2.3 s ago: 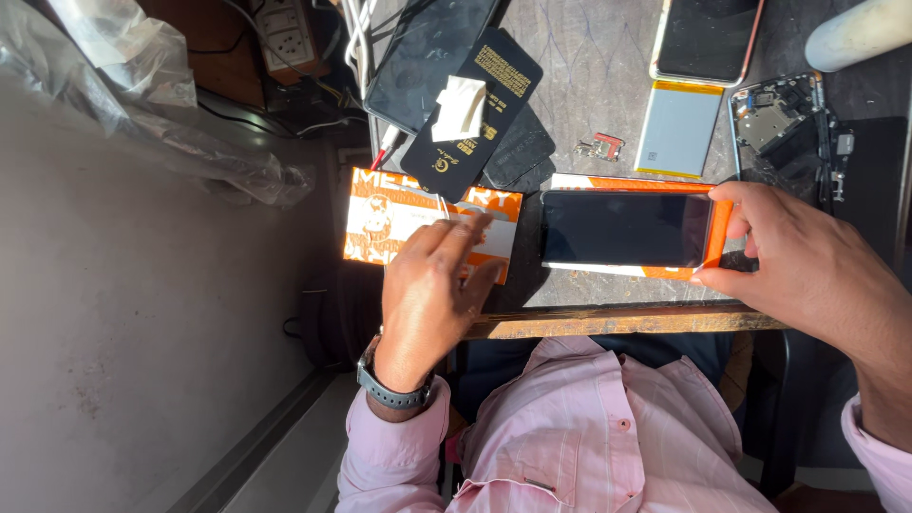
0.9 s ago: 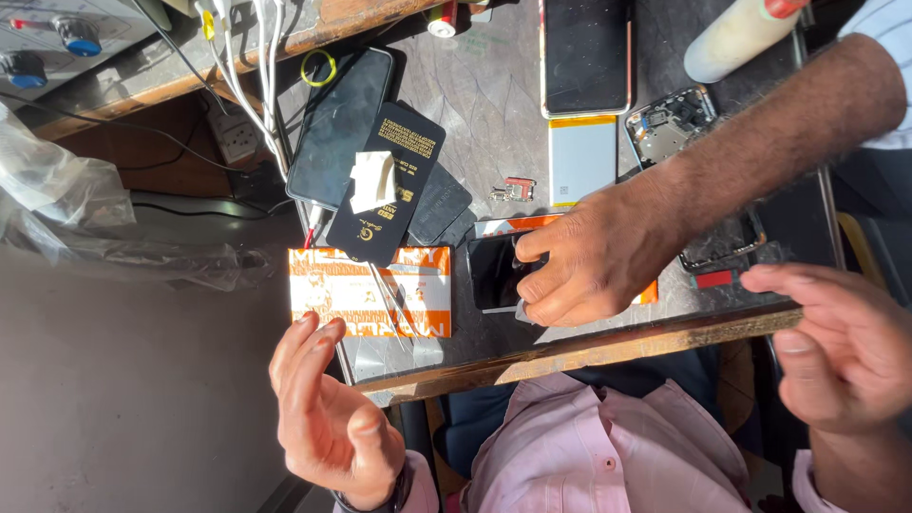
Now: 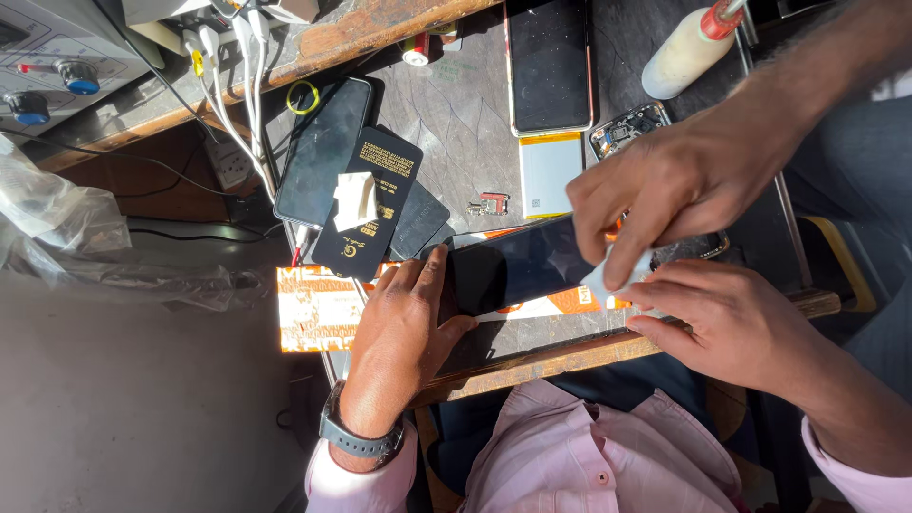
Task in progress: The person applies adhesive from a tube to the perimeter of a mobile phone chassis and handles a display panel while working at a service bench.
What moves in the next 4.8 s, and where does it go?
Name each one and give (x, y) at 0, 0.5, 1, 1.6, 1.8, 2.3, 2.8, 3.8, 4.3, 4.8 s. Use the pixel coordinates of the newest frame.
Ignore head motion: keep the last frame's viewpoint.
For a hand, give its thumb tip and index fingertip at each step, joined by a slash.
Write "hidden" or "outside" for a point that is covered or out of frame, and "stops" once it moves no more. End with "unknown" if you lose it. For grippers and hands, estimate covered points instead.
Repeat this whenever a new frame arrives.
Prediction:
right hand: (633, 326)/(630, 297) (597, 292)/(603, 212) (595, 294)/(595, 213) (599, 291)/(602, 211) (601, 290)/(604, 209) (607, 289)/(607, 203) (604, 289)/(605, 207) (604, 288)/(607, 205) (599, 292)/(607, 208) (596, 290)/(602, 210)

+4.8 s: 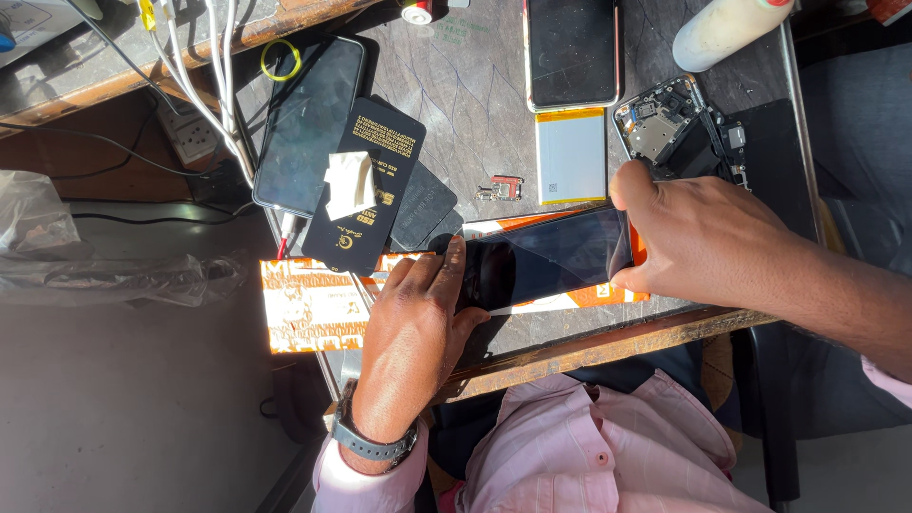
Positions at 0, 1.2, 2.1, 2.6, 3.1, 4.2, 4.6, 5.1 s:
right hand: (620, 279)/(631, 195) (619, 289)/(638, 209) (625, 294)/(647, 209) (628, 296)/(647, 204) (632, 297)/(644, 202) (627, 298)/(644, 210) stops

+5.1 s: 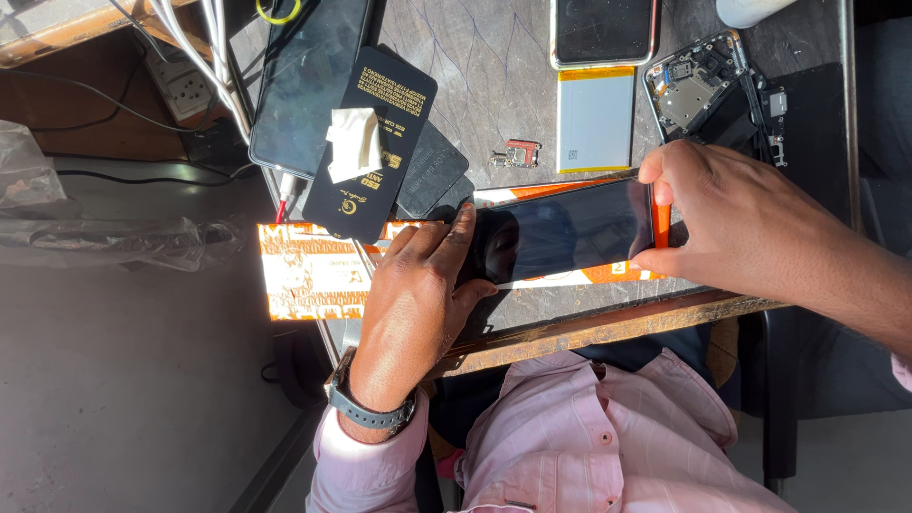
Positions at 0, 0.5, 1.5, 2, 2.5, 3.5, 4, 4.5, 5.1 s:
left hand: (487, 295)/(467, 204) (488, 297)/(466, 204) (493, 296)/(468, 204) (503, 319)/(471, 236) (539, 334)/(498, 282) (593, 331)/(559, 272) (620, 344)/(571, 272) (627, 351)/(587, 275) (554, 346)/(511, 289)
right hand: (638, 272)/(667, 187) (643, 272)/(656, 170) (648, 268)/(643, 167) (647, 260)/(636, 162) (636, 263)/(634, 179) (636, 264)/(635, 172) (638, 265)/(636, 175) (642, 264)/(635, 177) (640, 260)/(628, 178)

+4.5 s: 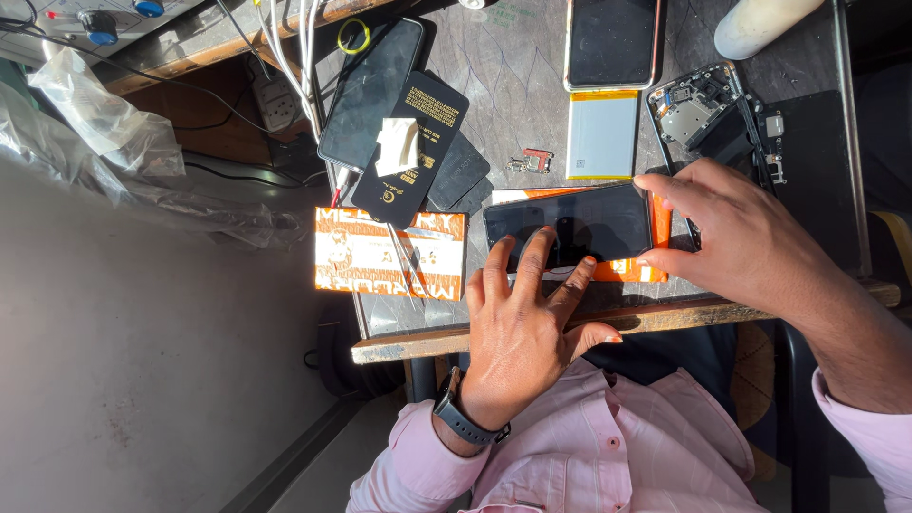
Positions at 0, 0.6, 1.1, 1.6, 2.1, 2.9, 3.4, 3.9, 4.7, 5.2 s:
left hand: (621, 337)/(589, 265) (553, 328)/(519, 274) (527, 311)/(491, 259) (515, 307)/(495, 265) (528, 312)/(514, 267) (573, 315)/(556, 273) (619, 317)/(598, 272) (617, 297)/(584, 236) (614, 278)/(579, 214) (609, 268)/(575, 209)

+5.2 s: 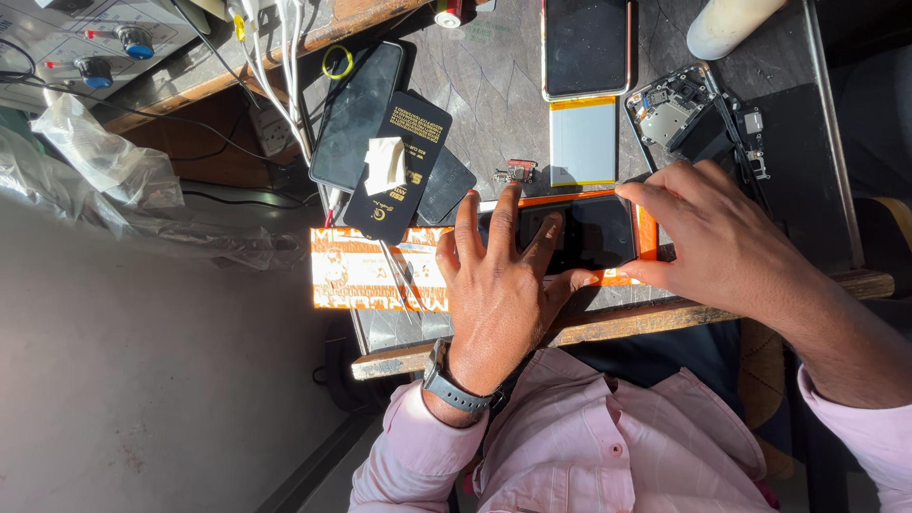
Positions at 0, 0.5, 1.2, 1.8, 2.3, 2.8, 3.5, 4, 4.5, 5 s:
left hand: (591, 275)/(553, 218) (580, 282)/(546, 225) (582, 284)/(551, 231) (575, 281)/(542, 230) (574, 282)/(528, 221) (558, 274)/(483, 223) (623, 271)/(546, 210) (672, 274)/(591, 201) (679, 274)/(623, 196) (678, 282)/(628, 200)

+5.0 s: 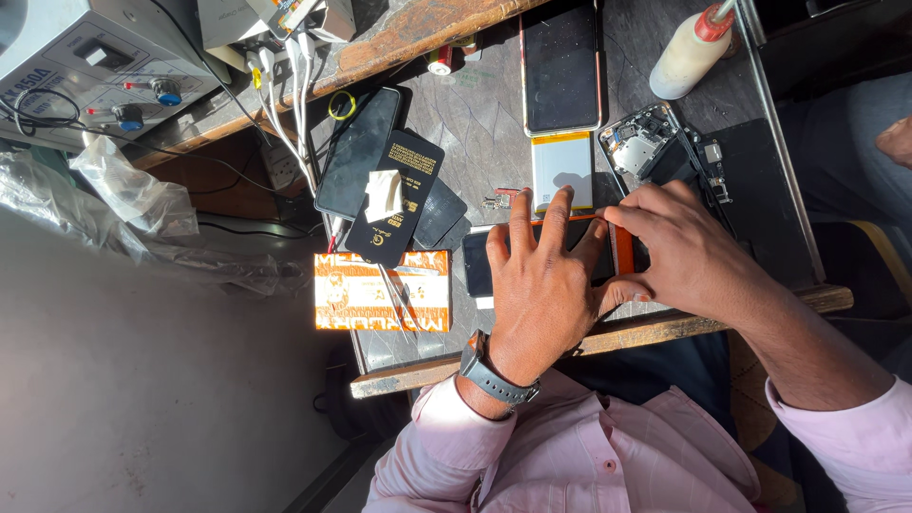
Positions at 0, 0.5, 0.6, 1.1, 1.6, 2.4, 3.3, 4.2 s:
black phone with glossy display panel: (540, 258) (536, 258) (535, 258) (529, 263) (530, 266) (532, 264) (527, 274) (518, 277)
left hand: (645, 292)/(600, 220) (575, 338)/(553, 287) (583, 346)/(560, 291) (567, 357)/(534, 297) (512, 351)/(474, 306) (502, 292)/(443, 253) (489, 282)/(457, 243) (518, 270)/(451, 223)
right hand: (618, 287)/(608, 210) (608, 297)/(600, 213) (608, 298)/(597, 213) (607, 297)/(594, 218) (614, 297)/(601, 224) (608, 304)/(600, 215) (564, 303)/(532, 230) (548, 316)/(532, 237)

